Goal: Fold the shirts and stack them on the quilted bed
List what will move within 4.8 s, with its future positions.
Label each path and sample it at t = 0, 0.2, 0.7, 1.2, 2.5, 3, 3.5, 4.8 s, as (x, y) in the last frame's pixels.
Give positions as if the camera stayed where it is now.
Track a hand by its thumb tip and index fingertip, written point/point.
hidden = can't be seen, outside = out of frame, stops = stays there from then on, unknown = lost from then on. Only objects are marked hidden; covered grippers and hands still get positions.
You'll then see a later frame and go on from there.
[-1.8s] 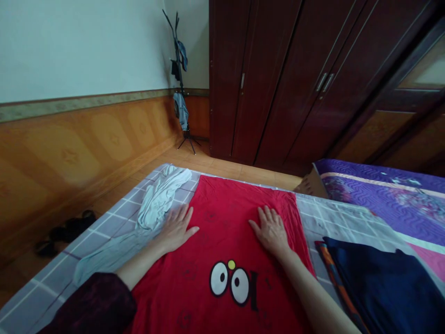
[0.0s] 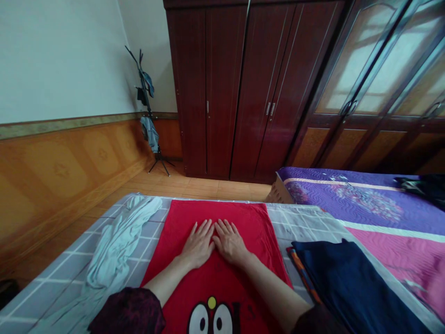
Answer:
red T-shirt with cartoon eyes: (214, 274) (214, 274) (214, 274) (214, 274) (205, 302) (206, 296) stops
left hand: (207, 235)/(207, 220) (179, 232)/(175, 220) (173, 279)/(170, 254) outside/(185, 319) outside outside outside outside
right hand: (226, 230)/(230, 216) (250, 229)/(257, 218) (250, 267)/(258, 247) outside/(234, 302) outside outside (272, 230)/(276, 228) outside

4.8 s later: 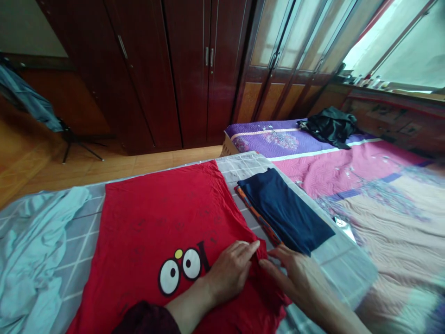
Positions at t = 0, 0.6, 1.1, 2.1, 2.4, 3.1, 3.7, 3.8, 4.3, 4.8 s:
red T-shirt with cartoon eyes: (175, 250) (174, 253) (177, 248) (181, 243) (183, 242) (187, 249) (179, 261) stops
left hand: (249, 263)/(262, 244) (244, 247)/(243, 227) (248, 234)/(250, 238) (261, 228)/(265, 231) (260, 232)/(264, 234) (259, 233)/(262, 232) (241, 242)/(232, 238) (244, 240)/(237, 239) (231, 253)/(231, 231) (218, 267)/(220, 240)
right hand: (261, 257)/(266, 265) (249, 312)/(239, 312) (281, 302)/(267, 285) (287, 278)/(281, 281) (299, 279)/(295, 288) (282, 293)/(274, 294) (262, 318)/(263, 305) (259, 320)/(263, 317) (268, 327)/(267, 333) (267, 330)/(268, 333)

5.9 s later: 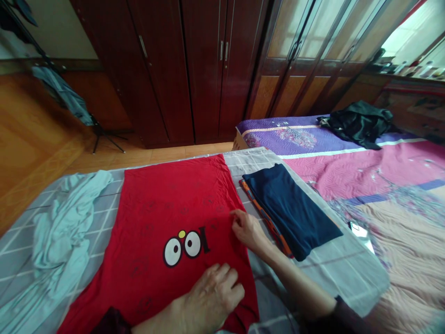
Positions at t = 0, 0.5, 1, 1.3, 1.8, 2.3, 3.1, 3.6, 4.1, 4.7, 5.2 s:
red T-shirt with cartoon eyes: (179, 237) (168, 236) (150, 238) (150, 238) (158, 223) (167, 216) (173, 218) (177, 220) stops
left hand: (230, 297)/(235, 299) (241, 305)/(234, 299) (217, 314)/(216, 308) (79, 304)/(93, 297) (64, 311)/(69, 314) (77, 298)/(79, 292) (58, 333)/outside outside (118, 309)/(125, 287) outside outside
right hand: (237, 226)/(228, 221) (219, 250)/(214, 227) (199, 230)/(202, 206) (134, 311)/(126, 279) outside/(88, 307) outside/(92, 304) (110, 327)/(94, 296) (108, 321)/(94, 294) (121, 252)/(127, 250) (124, 260)/(128, 260) (130, 246)/(137, 248)

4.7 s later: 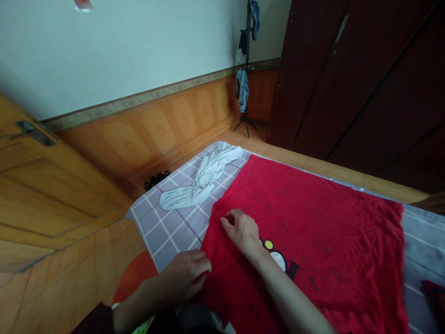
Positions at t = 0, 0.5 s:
right hand: (225, 219)/(226, 221) (232, 213)/(233, 219)

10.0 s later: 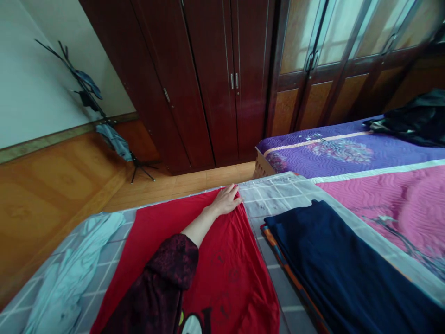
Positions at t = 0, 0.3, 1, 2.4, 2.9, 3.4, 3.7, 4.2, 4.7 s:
red T-shirt with cartoon eyes: (198, 274) (198, 274) (198, 274) outside (188, 260) (189, 254) (178, 260) stops
left hand: (242, 199)/(240, 190) (197, 270)/(207, 243) outside outside (133, 237)/(143, 232) (144, 228)/(147, 224) (148, 265)/(153, 243) (148, 276)/(150, 253) outside/(127, 313)

